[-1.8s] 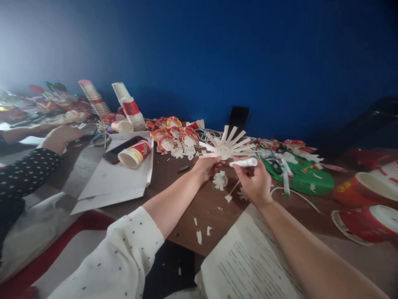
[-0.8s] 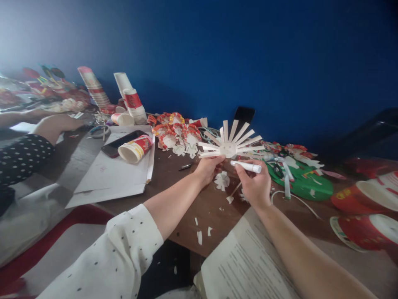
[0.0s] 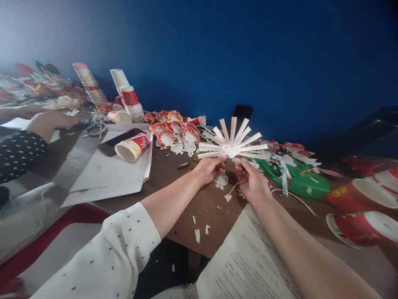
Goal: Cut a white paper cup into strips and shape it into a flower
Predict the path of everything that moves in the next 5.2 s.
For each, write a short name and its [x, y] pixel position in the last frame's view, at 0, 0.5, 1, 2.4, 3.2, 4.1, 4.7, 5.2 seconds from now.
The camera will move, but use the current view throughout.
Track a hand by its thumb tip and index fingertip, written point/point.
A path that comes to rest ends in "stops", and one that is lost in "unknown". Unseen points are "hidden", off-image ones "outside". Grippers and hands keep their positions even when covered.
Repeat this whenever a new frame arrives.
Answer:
white paper cup cut into radiating strips: [232, 147] [232, 148] [232, 148] [233, 148] [233, 149] [232, 149] [233, 150] [224, 144]

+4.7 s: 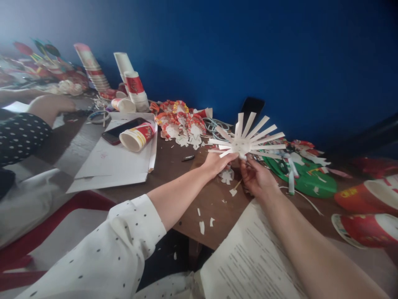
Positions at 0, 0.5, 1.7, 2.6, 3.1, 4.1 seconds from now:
white paper cup cut into radiating strips: [241, 145] [232, 138] [230, 139] [240, 142] stops
small white scalloped paper cutout: [227, 175] [227, 175] [226, 176] [237, 166] stops
left hand: [239, 153]/[235, 154] [231, 147]/[228, 151] [227, 148]/[225, 153] [234, 151]/[231, 156] stops

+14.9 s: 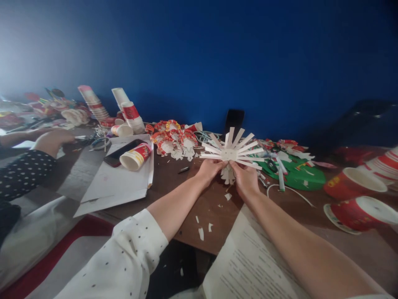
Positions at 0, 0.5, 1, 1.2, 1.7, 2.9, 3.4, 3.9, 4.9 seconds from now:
white paper cup cut into radiating strips: [229, 153] [229, 153] [229, 153] [230, 152] [217, 145] [214, 146] [216, 147] [226, 153] [223, 153]
small white scalloped paper cutout: [228, 174] [227, 172] [228, 172] [230, 173] [222, 162] [221, 161] [225, 163] [233, 168] [234, 165]
thin wooden stick: hidden hidden hidden hidden [235, 182] [241, 167] [250, 144] [247, 145] [236, 146]
left hand: [229, 161]/[226, 165] [227, 158]/[225, 160] [227, 159]/[225, 160] [228, 159]/[225, 160] [214, 152]/[214, 155] [212, 152]/[212, 156] [217, 155]/[215, 157] [228, 164]/[225, 164] [211, 166]/[213, 165]
right hand: [231, 159]/[230, 157] [232, 159]/[229, 156] [231, 159]/[228, 159] [231, 158]/[229, 158] [242, 177]/[239, 174] [239, 177]/[241, 174] [239, 161]/[238, 161] [233, 161]/[237, 161] [242, 161]/[237, 158]

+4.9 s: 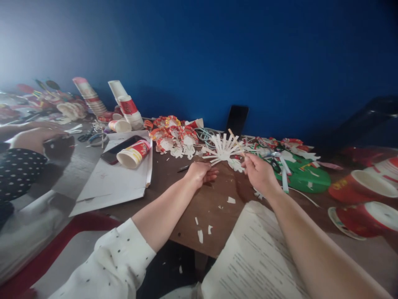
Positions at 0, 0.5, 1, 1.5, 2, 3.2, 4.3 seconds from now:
thin wooden stick: [238, 144] [218, 170] [224, 171] [224, 171] stops
right hand: [244, 161]/[239, 157] [233, 178]/[228, 178] [237, 179]/[233, 181] [236, 179]/[233, 180] [236, 179]/[233, 180] [234, 179]/[232, 179] [232, 177]/[229, 175]

